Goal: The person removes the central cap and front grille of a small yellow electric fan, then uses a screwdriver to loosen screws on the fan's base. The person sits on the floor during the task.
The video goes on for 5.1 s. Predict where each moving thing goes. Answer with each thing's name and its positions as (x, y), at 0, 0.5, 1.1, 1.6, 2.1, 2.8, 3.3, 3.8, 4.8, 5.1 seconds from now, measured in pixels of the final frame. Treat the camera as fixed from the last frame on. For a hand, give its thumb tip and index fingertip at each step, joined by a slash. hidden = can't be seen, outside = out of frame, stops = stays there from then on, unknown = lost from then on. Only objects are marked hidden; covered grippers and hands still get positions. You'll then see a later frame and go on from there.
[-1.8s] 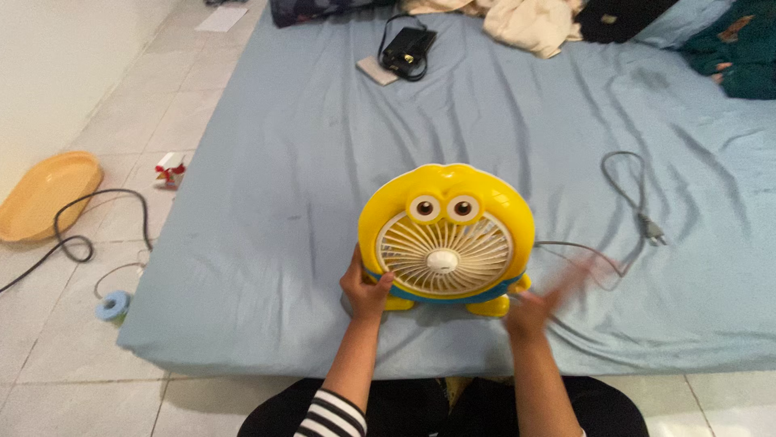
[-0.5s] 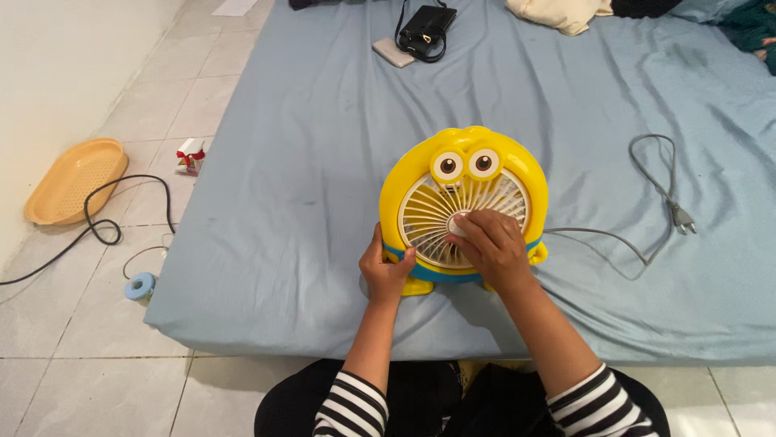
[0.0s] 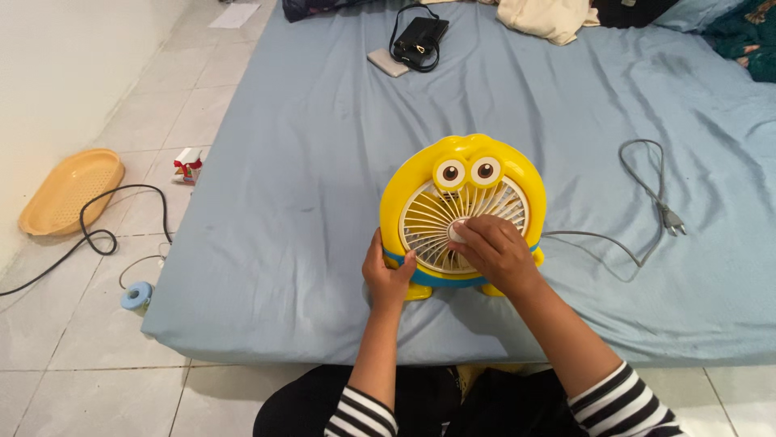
right hand: (452, 244)/(454, 225) (466, 252)/(458, 232) (463, 253)/(450, 239) (456, 247)/(464, 232) (453, 243)/(462, 230) (458, 244)/(459, 231) (450, 242)/(460, 228) stops

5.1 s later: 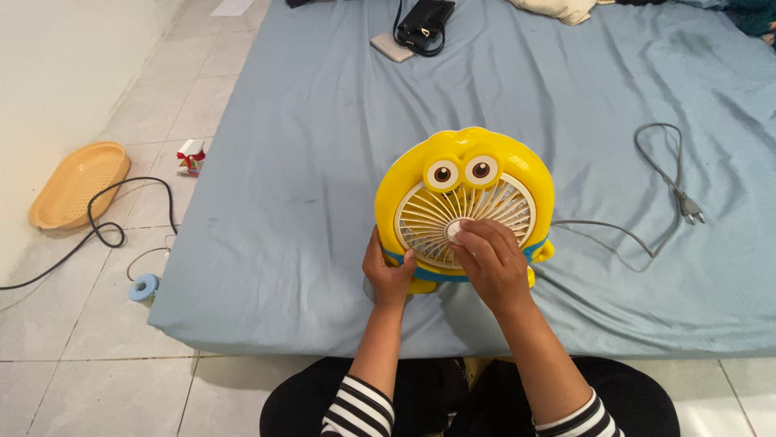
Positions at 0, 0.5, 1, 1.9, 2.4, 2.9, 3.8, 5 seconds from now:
yellow cartoon electric fan: (463, 211) (461, 212) (461, 211) (461, 212) (479, 275) (468, 268) stops
round white fan cap: (460, 231) (457, 231) (455, 231) (457, 230) (480, 260) (474, 250) stops
left hand: (415, 246)/(388, 220) (410, 248)/(384, 220) (411, 248)/(384, 221) (409, 249)/(384, 221) (427, 287)/(410, 269) (467, 261)/(473, 229) (464, 266)/(460, 239) (463, 271)/(468, 242)
right hand: (451, 244)/(461, 234) (449, 244)/(459, 232) (447, 241)/(455, 223) (451, 239)/(461, 231) (470, 282)/(485, 241) (467, 269)/(485, 234) (472, 273)/(473, 239) (469, 276)/(484, 239)

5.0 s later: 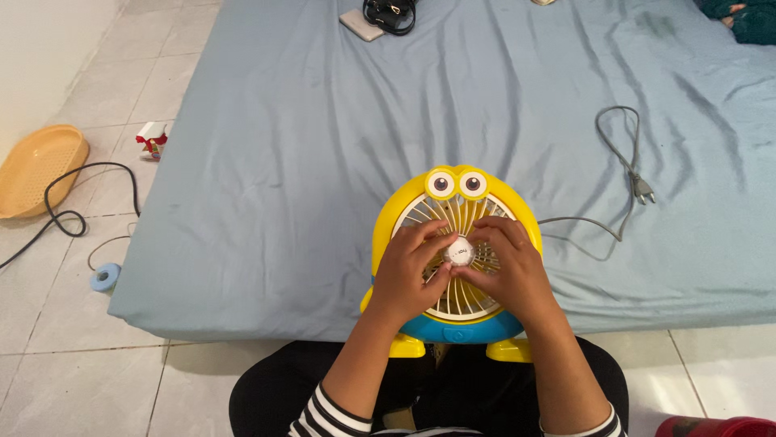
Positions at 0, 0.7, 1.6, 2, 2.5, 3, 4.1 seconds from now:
yellow cartoon electric fan: (456, 260) (454, 261) (455, 259) (456, 261) (450, 261) (444, 262) (477, 266)
round white fan cap: (458, 251) (456, 253) (457, 253) (479, 258) (571, 234) (637, 244) (640, 219)
left hand: (449, 266)/(454, 237) (443, 271)/(445, 242) (441, 276)/(446, 238) (448, 274)/(446, 240) (445, 259)/(450, 244) (440, 254)/(431, 250) (432, 326)/(398, 272)
right hand: (455, 270)/(470, 234) (460, 271)/(472, 239) (466, 272)/(476, 236) (474, 271)/(473, 249) (578, 248)/(563, 232) (628, 259)/(638, 238) (512, 360)/(524, 316)

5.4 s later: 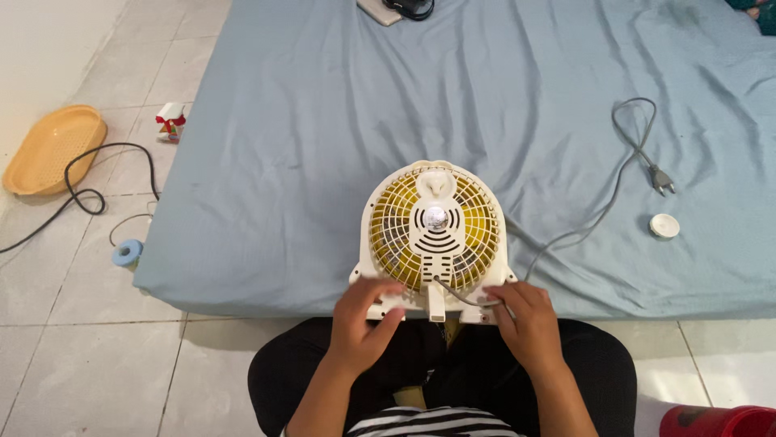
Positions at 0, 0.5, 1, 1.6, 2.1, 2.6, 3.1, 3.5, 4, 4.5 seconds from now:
yellow cartoon electric fan: (434, 239) (432, 229) (431, 225) (409, 225) (410, 205) (428, 206) (417, 215) (416, 223) (410, 222) (419, 221)
flag-patterned screwdriver: hidden hidden hidden hidden (768, 397) (768, 397) (758, 416) (644, 219) (597, 202) (585, 224)
red plastic bucket: (721, 422) (721, 422) (721, 422) (721, 422) (706, 415) outside stops
grey power cord with plug: (630, 160) (624, 158) (610, 168) stops
left hand: (402, 305)/(401, 289) (418, 281)/(402, 238) (417, 284)/(393, 246) (390, 281)/(347, 230) (427, 271)/(394, 212) (433, 276)/(401, 215) (430, 272)/(396, 213) (413, 271)/(367, 214) (410, 268)/(374, 214) (419, 265)/(391, 214)
right hand: (495, 302)/(490, 284) (548, 281)/(556, 270) (554, 294)/(559, 280) (656, 334)/(668, 323) (663, 420)/(673, 398) (722, 423)/(737, 400) (749, 426)/(745, 418) (631, 244)/(641, 220) (577, 255)/(595, 229) outside

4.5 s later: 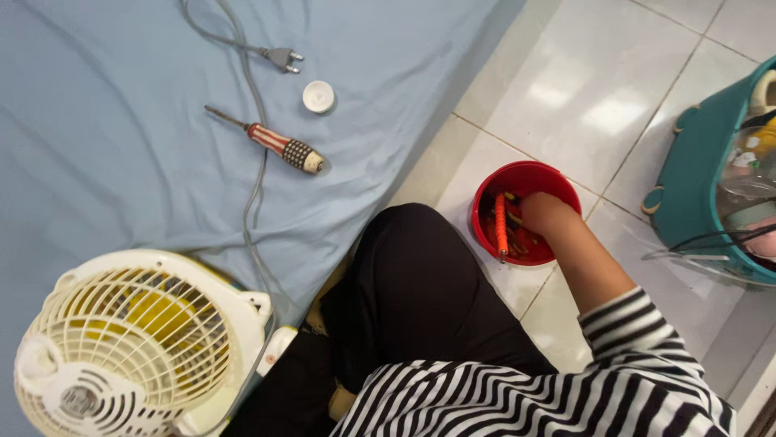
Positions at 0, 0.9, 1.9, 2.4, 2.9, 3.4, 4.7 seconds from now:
yellow cartoon electric fan: (143, 347) (185, 346) (207, 302) (207, 302) (207, 302) (207, 302) (159, 324)
black and yellow screwdriver: hidden (491, 284) outside (318, 417) (286, 436) (315, 403) (323, 268)
left hand: (207, 365)/(104, 381) (184, 410)/(121, 395) outside (291, 432)/(300, 419) outside/(262, 428) outside (279, 364)/(251, 373)
right hand: (528, 218)/(524, 218) (517, 305)/(521, 293) outside/(348, 423) (343, 409)/(342, 405) (307, 429)/outside (331, 406)/(325, 413) (315, 286)/(324, 249)

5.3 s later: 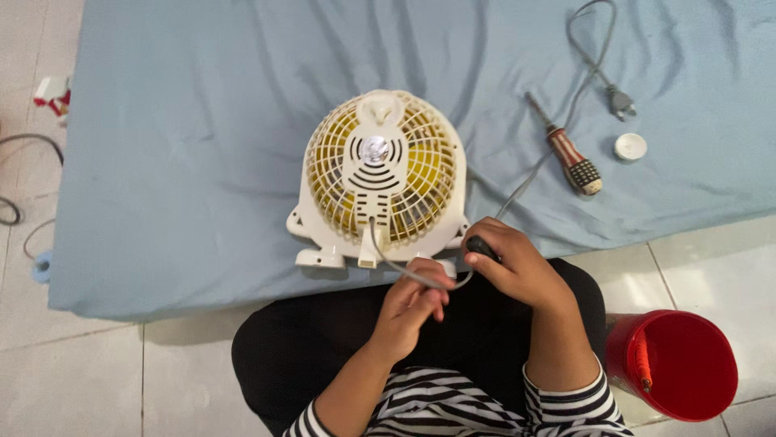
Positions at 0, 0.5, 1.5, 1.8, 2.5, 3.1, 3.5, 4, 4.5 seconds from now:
flag-patterned screwdriver: (566, 149) (572, 156) (425, 361) (388, 349) (550, 125) stops
black and yellow screwdriver: (478, 249) (618, 182) (486, 364) (444, 359) (570, 152) (482, 242) (465, 267) (460, 285) (451, 287)
grey power cord with plug: (575, 107) (579, 109) (389, 327) (323, 332) (225, 286) (253, 276) stops
left hand: (437, 293)/(452, 281) (405, 300)/(422, 307) (396, 387)/(390, 300) (356, 353)/(364, 300) (211, 270)/(201, 295) (433, 302)/(417, 276) (438, 286)/(428, 275) stops
right hand: (471, 255)/(472, 245) (587, 177)/(609, 163) (447, 393)/(473, 366) (414, 380)/(433, 365) (558, 156)/(575, 159) (486, 243)/(507, 212) (461, 283)/(477, 248) (455, 302)/(474, 270) (441, 301)/(457, 274)

